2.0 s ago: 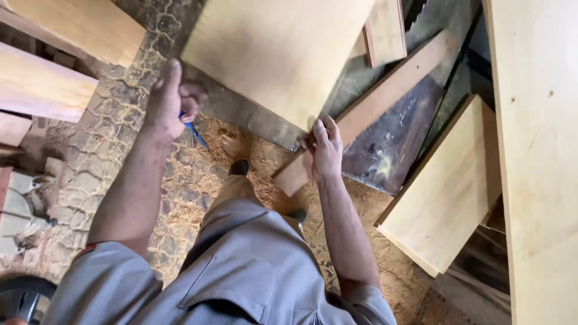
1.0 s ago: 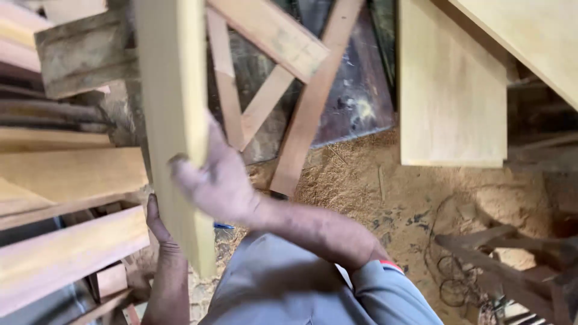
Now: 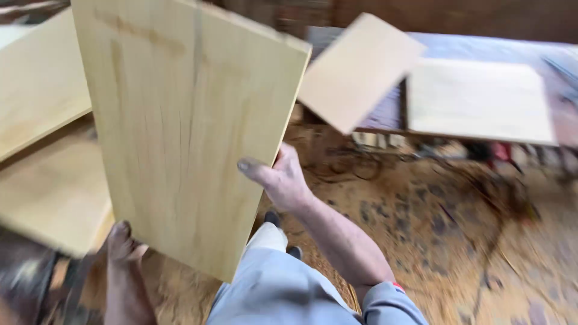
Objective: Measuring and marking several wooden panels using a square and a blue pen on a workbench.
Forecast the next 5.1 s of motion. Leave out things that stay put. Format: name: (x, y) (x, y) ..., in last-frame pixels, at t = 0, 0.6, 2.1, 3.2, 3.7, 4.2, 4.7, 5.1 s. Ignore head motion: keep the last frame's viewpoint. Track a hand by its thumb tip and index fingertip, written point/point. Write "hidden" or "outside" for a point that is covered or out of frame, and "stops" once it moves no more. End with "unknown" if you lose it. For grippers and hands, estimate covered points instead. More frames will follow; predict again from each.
yellowish wooden panel with dark streaks: (185, 131) (338, 131) (483, 97) (490, 94) stops
smooth pale wooden panel: (359, 72) (359, 72) (359, 72) (356, 59) (356, 71) (357, 86) outside (506, 80)
blue pen: hidden (263, 156) (425, 151) (363, 116) (367, 125) hidden hidden hidden
left hand: (120, 225)/(137, 216) (255, 117)/(265, 124) (428, 123)/(421, 133) (352, 90)/(350, 95) (341, 100)/(342, 104) unknown
right hand: (239, 183)/(233, 165) (394, 177)/(395, 169) (571, 131)/(559, 130) (444, 109)/(437, 113) (423, 31)/(407, 44) (462, 95)/(442, 105) outside outside

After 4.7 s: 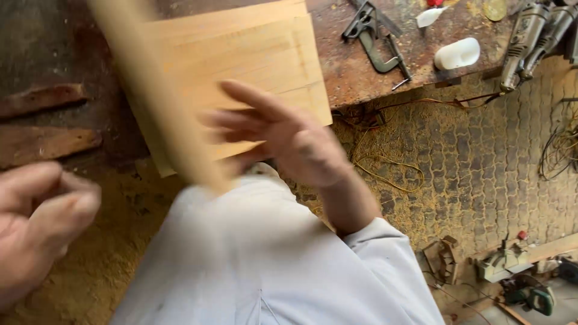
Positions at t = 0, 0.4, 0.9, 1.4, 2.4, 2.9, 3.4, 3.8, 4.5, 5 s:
smooth pale wooden panel: (158, 95) (237, 85) (238, 86) (222, 95) (236, 103) (218, 132) (218, 132) (339, 68) (271, 103) (222, 102)
blue pen: hidden hidden (132, 196) hidden hidden (162, 231) (193, 199) (213, 177) (189, 209) hidden
left hand: (91, 201)/(84, 200) (155, 155)/(137, 170) (189, 146)/(162, 148) (185, 164)/(152, 152) (148, 171)/(142, 190) (118, 195)/(136, 179) unknown
right hand: (297, 137)/(232, 91) (339, 110)/(335, 91) (322, 96)/(327, 96) (319, 134)/(329, 91) (348, 106)/(352, 90) (342, 137)/(352, 131) (236, 148)/(248, 104) (410, 120)/(404, 129) (360, 136)/(362, 135) (309, 131)/(302, 148)

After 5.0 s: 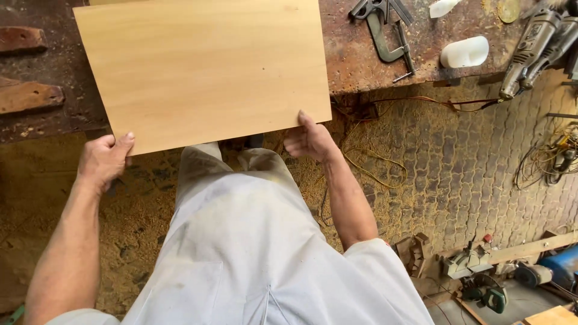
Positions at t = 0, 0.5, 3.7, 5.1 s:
smooth pale wooden panel: (208, 70) (207, 70) (229, 66) (215, 44)
left hand: (127, 135)/(124, 149) (139, 157)/(134, 142) (110, 133)/(100, 138) (103, 122)/(95, 120)
right hand: (301, 114)/(292, 132) (325, 113)/(329, 82) (311, 112)/(307, 78) (312, 103)/(308, 79)

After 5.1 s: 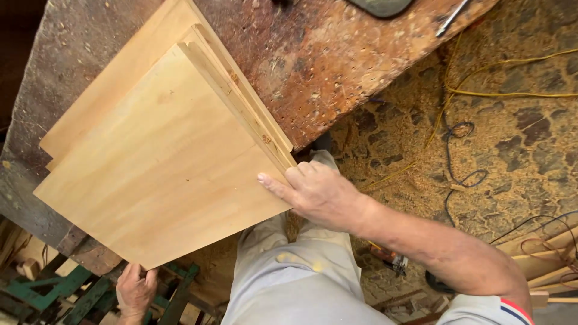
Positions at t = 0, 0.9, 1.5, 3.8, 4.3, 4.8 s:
smooth pale wooden panel: (167, 162) (161, 162) (169, 156) (171, 194) (170, 200) (164, 178)
right hand: (291, 191)/(261, 172) (247, 69)/(243, 27) (297, 184)/(294, 153) unknown

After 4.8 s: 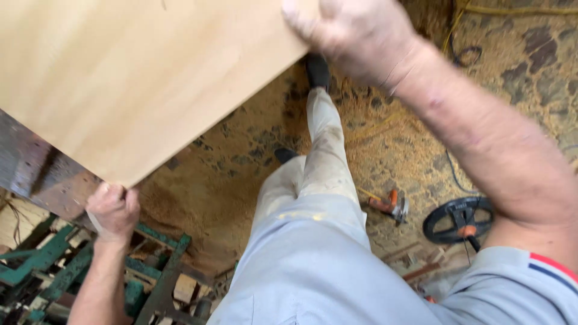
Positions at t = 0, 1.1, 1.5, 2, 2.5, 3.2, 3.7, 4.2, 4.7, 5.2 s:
smooth pale wooden panel: (135, 63) outside (141, 32) (153, 30) stops
blue pen: hidden hidden hidden (84, 231) (40, 267) (13, 206) outside hidden hidden hidden
left hand: (129, 186)/(125, 195) (132, 177)/(128, 172) (130, 176)/(129, 178) (136, 191)/(126, 197) outside (9, 204)/(12, 196) outside outside (88, 219)/(94, 227) (70, 188)/(75, 197)

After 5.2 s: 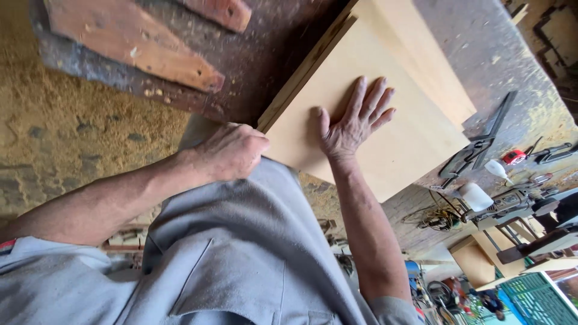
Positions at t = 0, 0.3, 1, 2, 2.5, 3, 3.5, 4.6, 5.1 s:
blue pen: hidden hidden hidden (411, 236) (444, 192) (456, 168) (412, 208) (442, 185) (393, 225)
left hand: (260, 143)/(252, 151) (336, 43)/(325, 58) (287, 112)/(273, 123) (405, 171)/(391, 154) (403, 168)/(389, 153) (403, 165)/(388, 151) (398, 162)/(384, 148) (395, 162)/(381, 147) (400, 165)/(404, 145)
right hand: (320, 105)/(367, 79) (319, 107)/(366, 80) (316, 103)/(363, 77) (415, 227)/(417, 223) (447, 187)/(452, 185) (458, 163)/(461, 160) (413, 203)/(415, 199) (442, 179)/(448, 176) (390, 219)/(397, 216)

